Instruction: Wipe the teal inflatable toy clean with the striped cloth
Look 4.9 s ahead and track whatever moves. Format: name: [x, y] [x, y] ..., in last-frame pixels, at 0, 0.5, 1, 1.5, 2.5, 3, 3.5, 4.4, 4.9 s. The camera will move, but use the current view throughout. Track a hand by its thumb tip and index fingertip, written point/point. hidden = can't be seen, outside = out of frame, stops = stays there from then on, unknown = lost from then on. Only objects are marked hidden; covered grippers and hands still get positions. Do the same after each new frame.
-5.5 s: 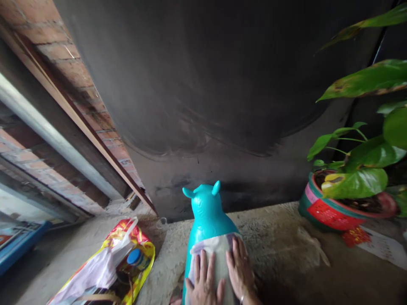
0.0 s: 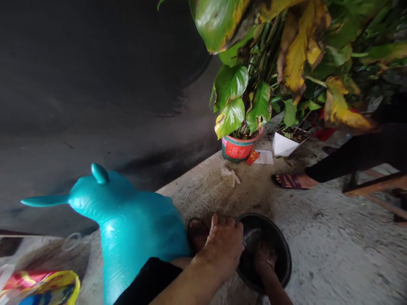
white and purple striped cloth: [253, 246] [251, 242] [254, 248] [258, 252] [271, 267] [276, 250] [271, 256] [271, 260] [271, 259]
left hand: [244, 248]/[242, 234] [242, 248]/[240, 235] [240, 247]/[238, 234] [238, 249]/[238, 237] [263, 233]/[276, 254] [267, 233]/[274, 246] [269, 237]/[244, 228] unknown
right hand: [257, 252]/[258, 239] [247, 251]/[253, 233] [264, 248]/[258, 242] [245, 245]/[249, 240] [279, 286]/[270, 279] [283, 246]/[280, 236] [271, 234]/[267, 225] [268, 227]/[261, 226] [271, 229]/[265, 228]

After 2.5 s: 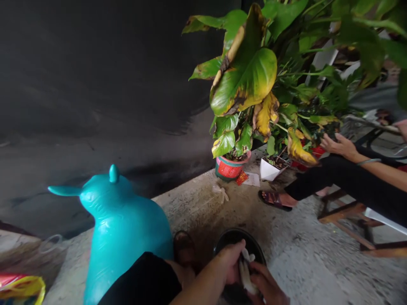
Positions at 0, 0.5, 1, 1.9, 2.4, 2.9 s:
white and purple striped cloth: [246, 271] [252, 257] [248, 264] [247, 266] [248, 268] [252, 258]
left hand: [243, 242]/[251, 258] [246, 242]/[251, 255] [247, 246]/[228, 240] unknown
right hand: [251, 288]/[245, 283] [257, 251]/[257, 247] [249, 242]/[248, 237] [247, 235]/[242, 237] [250, 239]/[246, 241] [264, 235]/[253, 234]

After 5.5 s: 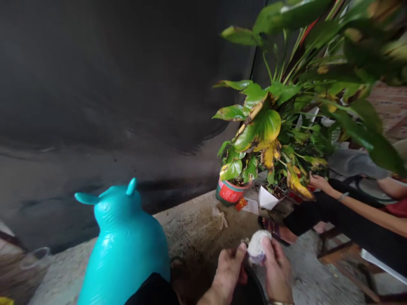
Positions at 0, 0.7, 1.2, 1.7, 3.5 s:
white and purple striped cloth: [257, 247] [128, 257] [101, 293] [112, 280] [115, 289]
left hand: [244, 243]/[246, 258] [92, 251]/[101, 264] [65, 277]/[73, 291] [122, 281]/[124, 263] outside
right hand: [267, 238]/[263, 238] [137, 243]/[146, 227] [131, 261]/[129, 257] [108, 269]/[114, 283] [146, 283]/[145, 274]

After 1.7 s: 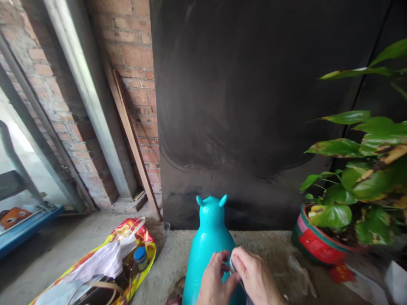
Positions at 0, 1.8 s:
white and purple striped cloth: [233, 266] [214, 276]
left hand: [240, 272]/[233, 258] [194, 293]/[194, 280]
right hand: [234, 256]/[235, 269] [236, 289]/[232, 280]

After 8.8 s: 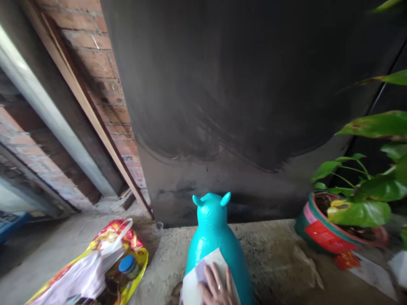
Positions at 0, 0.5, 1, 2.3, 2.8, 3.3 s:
white and purple striped cloth: [205, 280] [208, 276] [211, 263] [221, 247] [228, 262] [218, 271]
right hand: [199, 295]/[195, 278] [203, 256]/[202, 244] [219, 261]/[224, 242] [228, 230]/[224, 221] unknown

